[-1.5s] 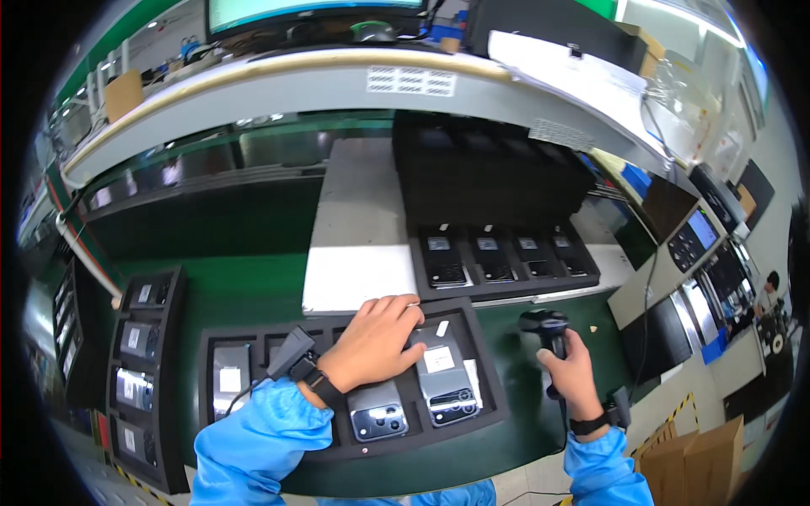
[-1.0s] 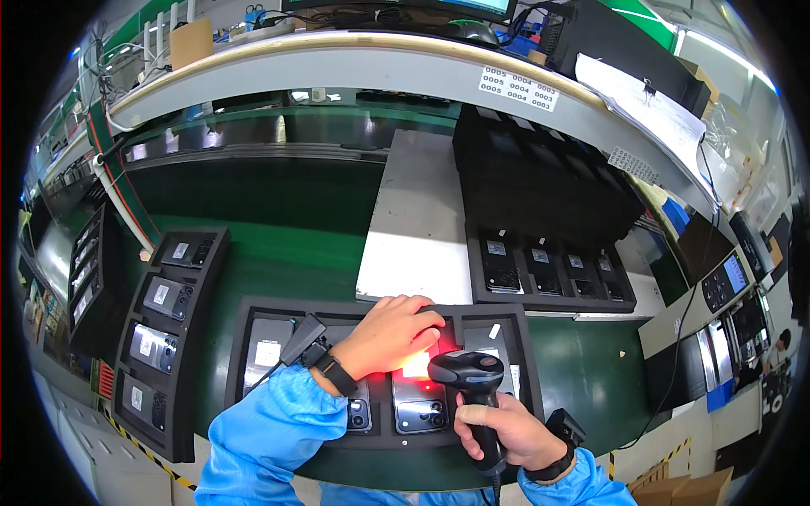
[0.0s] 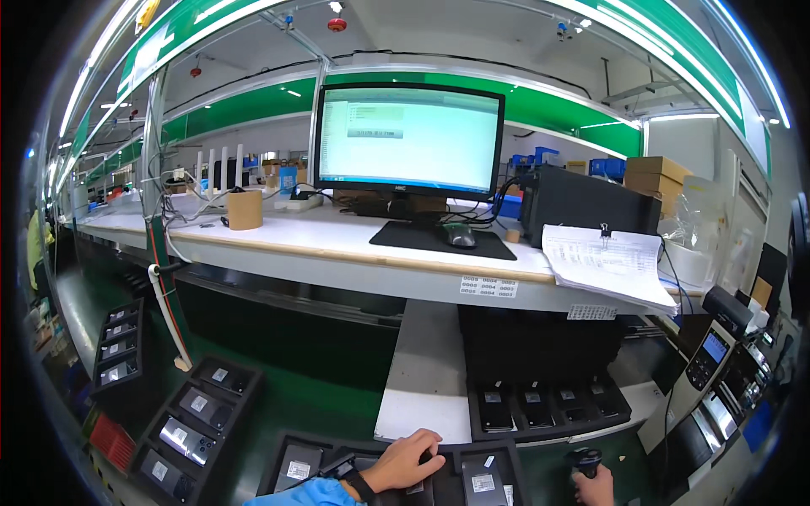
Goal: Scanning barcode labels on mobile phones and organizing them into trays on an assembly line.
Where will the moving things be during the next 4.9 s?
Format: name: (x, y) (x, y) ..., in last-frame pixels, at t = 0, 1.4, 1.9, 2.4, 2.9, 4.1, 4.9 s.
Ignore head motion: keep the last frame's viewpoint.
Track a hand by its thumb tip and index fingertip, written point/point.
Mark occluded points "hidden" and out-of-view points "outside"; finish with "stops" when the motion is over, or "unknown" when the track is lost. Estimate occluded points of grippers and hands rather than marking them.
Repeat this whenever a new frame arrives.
black handheld barcode scanner: (587, 467) (574, 466) (573, 465) (573, 465) (579, 472) (579, 472) (499, 488)
gray-blue smartphone with barcode sticker: (418, 491) (429, 488) (433, 487) (429, 486) (432, 492) (419, 493) (413, 491)
white printed label: hidden hidden hidden (722, 397) (722, 397) outside outside
left hand: (442, 461)/(432, 453) (416, 461)/(425, 436) (417, 461)/(425, 436) (416, 460)/(424, 436) (418, 460)/(426, 436) (443, 465)/(435, 456) (384, 464)/(387, 456)
right hand: (577, 473)/(579, 471) (560, 476)/(567, 475) (560, 476)/(568, 474) (560, 475)/(569, 474) (684, 417)/(690, 413) outside (507, 486)/(478, 485)

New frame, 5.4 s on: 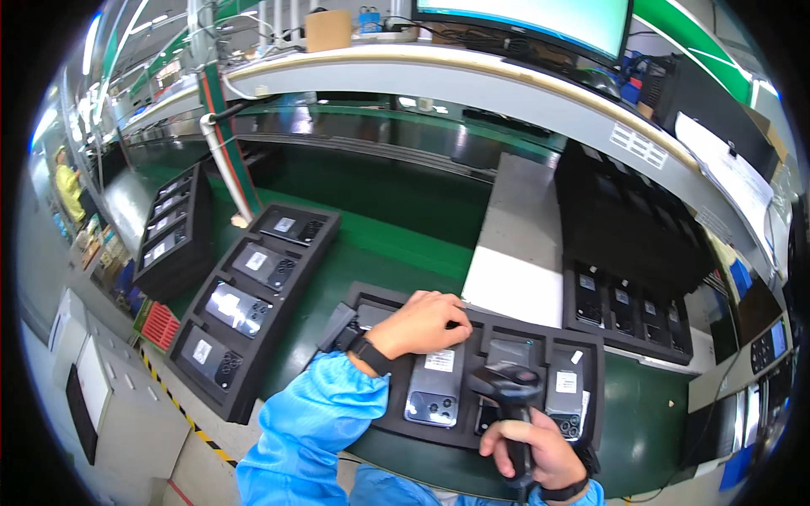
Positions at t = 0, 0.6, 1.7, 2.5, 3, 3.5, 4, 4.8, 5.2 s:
black handheld barcode scanner: (513, 407) (655, 407) (653, 402) (654, 406) (654, 406) (654, 406) (654, 406) (656, 400) (650, 384)
gray-blue smartphone with barcode sticker: (435, 377) (431, 377) (426, 375) (422, 373) (425, 368) (422, 372) (416, 375) (439, 386) (436, 373)
white printed label: hidden hidden hidden hidden hidden (760, 396) (688, 378) (460, 402) (460, 402)
left hand: (464, 335)/(465, 331) (469, 336)/(459, 324) (458, 329)/(449, 314) (451, 330)/(453, 321) (455, 323)/(468, 313) (449, 325)/(464, 313) (441, 325)/(464, 313) (474, 336)/(480, 303) (368, 276)/(360, 254)
right hand: (503, 425)/(487, 414) (644, 413)/(649, 404) (640, 410)/(642, 409) (722, 399)/(731, 396) unknown

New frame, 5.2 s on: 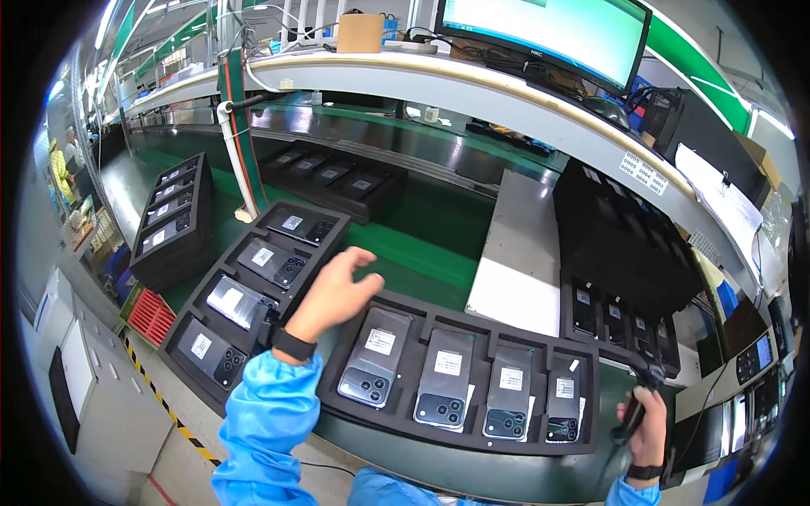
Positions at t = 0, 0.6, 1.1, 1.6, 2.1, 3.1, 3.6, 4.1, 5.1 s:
black handheld barcode scanner: (640, 392) (415, 374) (645, 418) (634, 428) (624, 424) (628, 423) stops
pair of stacked black foam phone trays: (323, 177) (323, 177) (353, 178) (366, 178) (337, 154) (241, 252) (230, 280) (242, 269) (242, 269)
gray-blue smartphone with barcode sticker: (375, 357) (375, 357) (375, 357) (375, 357) (375, 357) (375, 357) (375, 357) (375, 357) (359, 341)
white printed label: hidden hidden hidden hidden hidden hidden hidden (741, 408) (510, 353)
left hand: (378, 279)/(371, 257) (383, 223)/(368, 224) (393, 210)/(382, 224) (391, 193)/(387, 196) (278, 137)/(302, 144) (159, 313)/(160, 299) (150, 357)/(155, 349) (321, 363)/(319, 337) (361, 349)/(343, 296)
right hand: (636, 392)/(630, 385) (404, 381)/(394, 387) (632, 424)/(633, 423) (623, 435)/(622, 433) (617, 430)/(619, 431) (617, 430)/(618, 428) (621, 421)/(621, 423) (722, 404)/(722, 404) (502, 389)/(489, 393)

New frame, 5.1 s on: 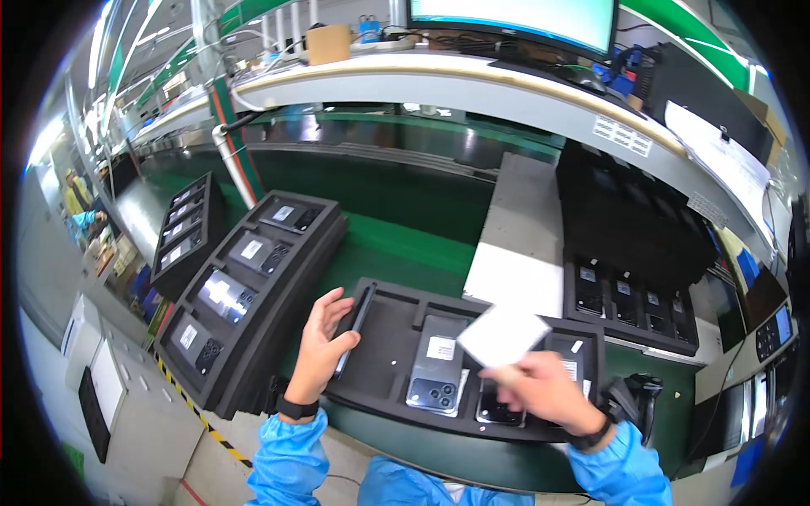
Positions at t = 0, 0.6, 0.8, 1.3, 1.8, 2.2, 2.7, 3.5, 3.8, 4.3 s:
black handheld barcode scanner: (645, 402) (645, 402) (645, 402) (645, 402) (645, 402) (645, 402) (645, 402) (647, 395) (621, 405) (626, 396)
black foam phone tray: (471, 369) (471, 369) (471, 369) (479, 366) (634, 306) (635, 306) (638, 306) (644, 304) stops
gray-blue smartphone with barcode sticker: (504, 386) (504, 386) (504, 386) (503, 374) (656, 309) (657, 308) stops
gray-blue smartphone with barcode sticker: (438, 363) (438, 363) (438, 363) (440, 360) (616, 297) (622, 295) (625, 295) (633, 296) stops
gray-blue smartphone with barcode sticker: (356, 331) (372, 334) (378, 342) (388, 339) (569, 278) (583, 281) (583, 282) (595, 283) stops
white printed label: (527, 401) (527, 401) (527, 401) (522, 398) (668, 327) (667, 321) (669, 319) (672, 318) (672, 318) hidden
white printed label: (462, 386) (462, 386) (462, 386) (454, 387) (625, 318) (633, 310) (636, 310) (644, 308) (644, 308) hidden
white printed label: (502, 336) (384, 371) (384, 371) (380, 366) (576, 302) (592, 297) (592, 298) (607, 296) (607, 296) hidden
left hand: (359, 339)/(342, 291) (386, 351)/(368, 300) (391, 359)/(375, 307) (303, 343)/(313, 321) (536, 325)/(528, 287) (570, 319)/(565, 294) (571, 323)/(565, 284) (553, 358)/(557, 341) (558, 354)/(567, 343) (570, 362)/(573, 348)
right hand: (496, 374)/(485, 377) (403, 385)/(428, 406) (535, 379)/(541, 370) (575, 419)/(599, 394) (699, 340)/(705, 325) (692, 333)/(695, 327) (696, 334)/(696, 333) (641, 389)/(644, 389) (623, 397)/(623, 386) (608, 408)/(635, 375)

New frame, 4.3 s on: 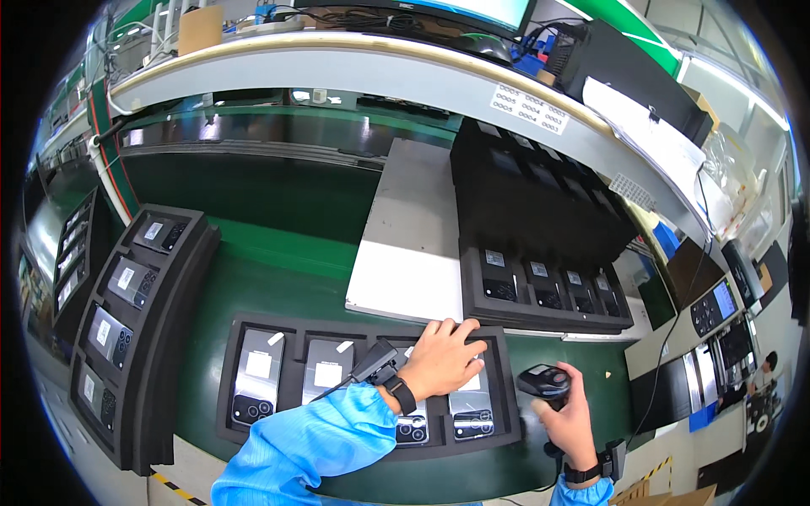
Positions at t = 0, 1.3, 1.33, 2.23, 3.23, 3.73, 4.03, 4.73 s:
black handheld barcode scanner: (552, 395) (563, 367) (563, 366) (563, 366) (563, 376) stops
left hand: (480, 362)/(482, 346) (492, 356)/(486, 330) (492, 356)/(486, 330) (487, 350)/(482, 327) (489, 348)/(482, 323) (488, 346)/(482, 323) (491, 350)/(484, 327) (476, 369)/(472, 342)
right hand: (534, 404)/(558, 367) (554, 376)/(572, 347) stops

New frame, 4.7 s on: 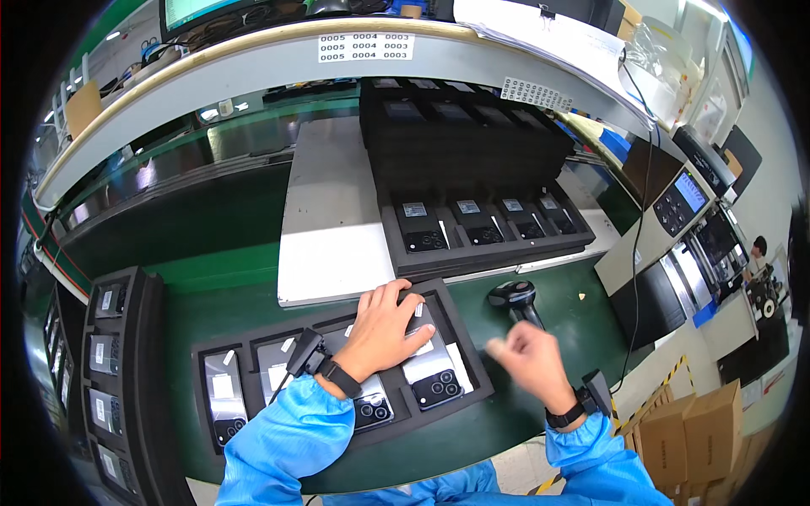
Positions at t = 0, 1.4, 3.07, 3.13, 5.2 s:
left hand: (428, 329)/(417, 302) (375, 344)/(371, 323) (366, 328)/(361, 303) (366, 329)/(361, 303) (369, 322)/(364, 302)
right hand: (492, 350)/(513, 352) (519, 326)/(523, 316) (517, 308)/(522, 302) (517, 309)/(522, 302) unknown

